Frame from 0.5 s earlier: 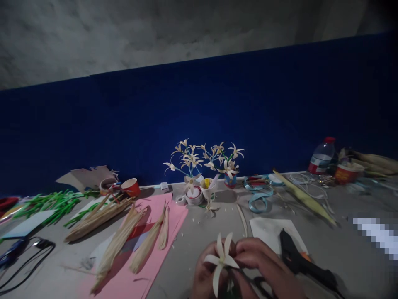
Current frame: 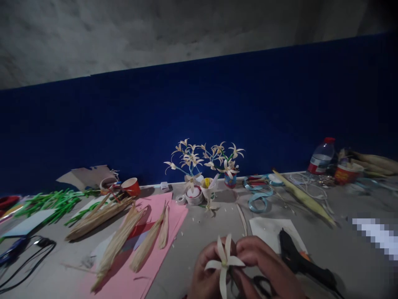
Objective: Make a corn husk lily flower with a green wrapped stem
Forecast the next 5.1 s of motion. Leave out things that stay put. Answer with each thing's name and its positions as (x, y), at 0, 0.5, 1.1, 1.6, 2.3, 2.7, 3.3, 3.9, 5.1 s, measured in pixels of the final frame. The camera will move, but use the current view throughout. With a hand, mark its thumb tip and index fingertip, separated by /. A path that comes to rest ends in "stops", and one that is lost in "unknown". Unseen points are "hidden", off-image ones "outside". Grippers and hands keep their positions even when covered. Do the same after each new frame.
corn husk lily flower with green-taped stem: (225, 265) (224, 264) (223, 256) (220, 250) (217, 249) (215, 244) (213, 243) (212, 238) (215, 238)
left hand: (230, 273)/(233, 259) (226, 269)/(226, 266) (225, 258)/(221, 257) (219, 254)/(221, 250) (219, 252)/(218, 247) (217, 246)/(214, 239) (215, 247)/(214, 240) (214, 241)/(211, 239) (219, 241)/(220, 238)

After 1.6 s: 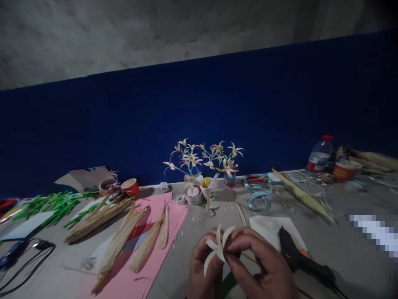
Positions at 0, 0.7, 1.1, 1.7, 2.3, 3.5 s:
corn husk lily flower with green-taped stem: (220, 249) (217, 248) (215, 243) (213, 242) (212, 237) (214, 237)
left hand: (219, 253)/(221, 249) (219, 251)/(218, 246) (217, 245)/(214, 238) (215, 246)/(214, 239) (214, 240)/(211, 238) (219, 240)/(220, 237)
right hand: (232, 252)/(231, 259) (228, 247)/(229, 258) (227, 245)/(227, 251) (223, 241)/(221, 246) (222, 239)/(221, 243) (228, 246)/(227, 253)

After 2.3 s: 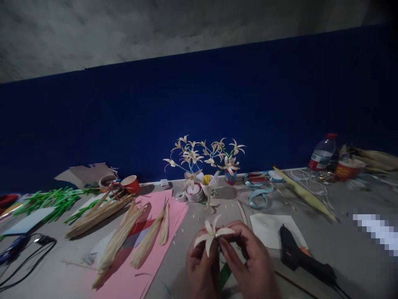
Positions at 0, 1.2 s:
left hand: (215, 238)/(212, 236) (220, 239)/(221, 235)
right hand: (224, 237)/(222, 241) (229, 244)/(228, 251)

